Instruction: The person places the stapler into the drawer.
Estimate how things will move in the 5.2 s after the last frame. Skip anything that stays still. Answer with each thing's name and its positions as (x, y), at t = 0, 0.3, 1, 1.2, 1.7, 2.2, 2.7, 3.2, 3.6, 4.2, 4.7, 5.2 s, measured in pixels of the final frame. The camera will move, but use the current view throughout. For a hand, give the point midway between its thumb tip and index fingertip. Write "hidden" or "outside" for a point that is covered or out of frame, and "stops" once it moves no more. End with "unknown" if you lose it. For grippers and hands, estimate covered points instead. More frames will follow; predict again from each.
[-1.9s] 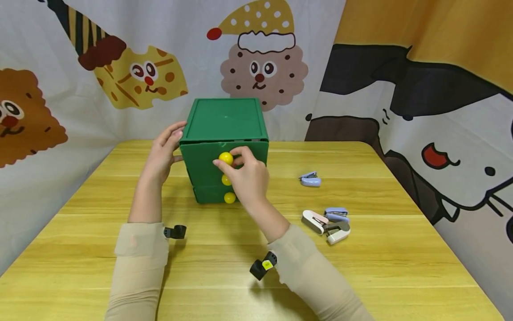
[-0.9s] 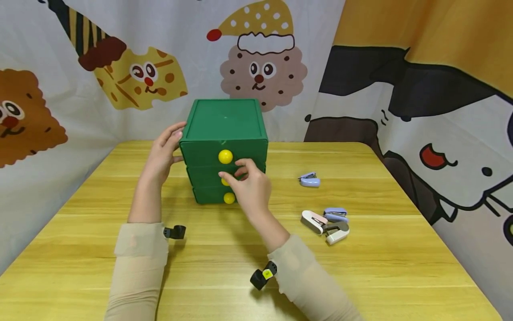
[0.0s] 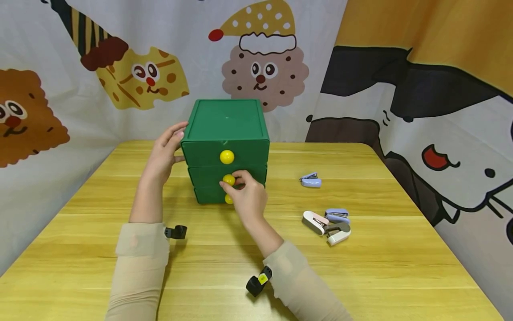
green drawer with yellow knob: (228, 178) (228, 181) (228, 193) (227, 197) (226, 205) stops
right hand: (226, 180) (226, 183) (226, 197) (226, 202) (225, 213) (226, 213) (242, 198) (282, 166) (302, 158) (310, 167) (311, 173) (312, 177)

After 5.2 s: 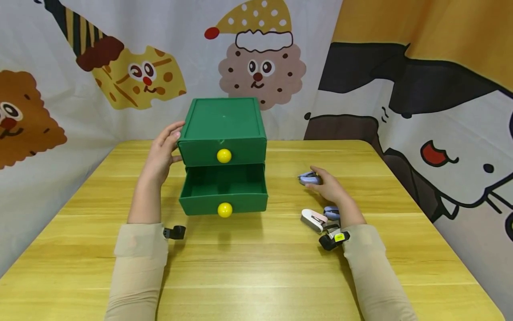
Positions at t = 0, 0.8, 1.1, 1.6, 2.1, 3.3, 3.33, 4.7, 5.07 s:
light blue mini stapler: (309, 179) (307, 180) (306, 175) (300, 165) (290, 162) (248, 181) (249, 183) (249, 191) (249, 191)
right hand: (310, 175) (310, 178) (308, 174) (302, 163) (293, 161) (251, 179) (251, 179) (290, 181) (300, 190)

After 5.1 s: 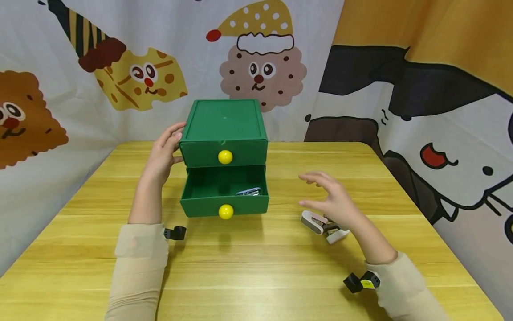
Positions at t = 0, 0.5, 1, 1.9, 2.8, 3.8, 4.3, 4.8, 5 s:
pink and white mini stapler: (313, 222) (313, 222) (313, 222) (312, 221) (310, 215) (290, 188) (268, 179) (249, 179) (243, 179)
right hand: (300, 191) (307, 204) (309, 214) (305, 221) (304, 215) (284, 187) (261, 179) (243, 178) (236, 178)

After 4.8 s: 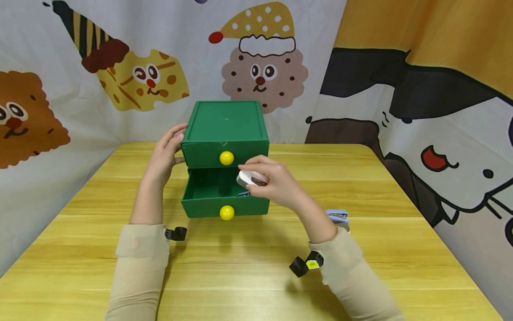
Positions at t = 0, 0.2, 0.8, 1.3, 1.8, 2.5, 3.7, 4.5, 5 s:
pink and white mini stapler: (251, 180) (244, 180) (232, 182) (224, 197) stops
right hand: (245, 179) (238, 178) (224, 181) (223, 183) (228, 183) (251, 185) (309, 193) (332, 203) (335, 208)

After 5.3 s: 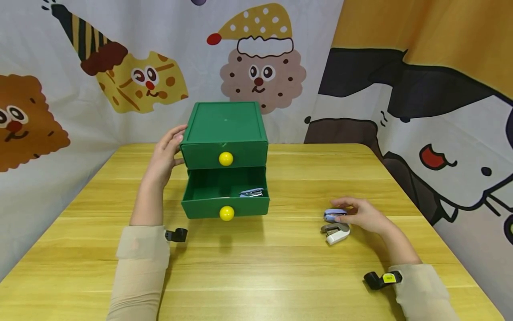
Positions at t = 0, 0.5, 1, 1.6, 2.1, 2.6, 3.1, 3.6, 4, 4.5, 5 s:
light blue mini stapler: (335, 215) (335, 215) (335, 212) (332, 207) (320, 198) (296, 188) (264, 184) (241, 183) (230, 188) (223, 187) (223, 187)
right hand: (335, 211) (335, 212) (335, 210) (332, 206) (320, 198) (295, 189) (262, 184) (238, 183) (232, 183) (233, 185) (229, 207)

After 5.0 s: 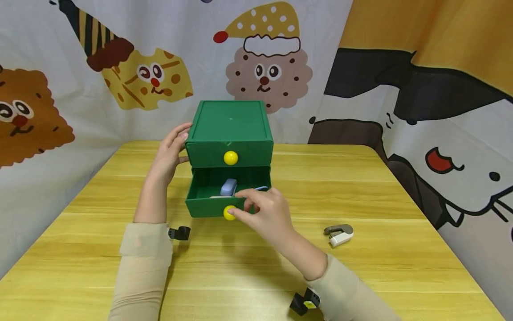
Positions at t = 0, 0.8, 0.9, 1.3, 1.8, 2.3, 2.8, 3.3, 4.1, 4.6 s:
green drawer with yellow knob: (230, 208) (230, 205) (231, 201) (231, 187) (232, 179) stops
green drawer with yellow knob: hidden hidden hidden (232, 198) (232, 198) (232, 198) (233, 197) (232, 198) (233, 213) (233, 217)
right hand: (234, 206) (230, 213) (230, 209) (230, 191) (231, 181) (237, 192) (232, 199) (231, 201) (233, 219) (234, 223)

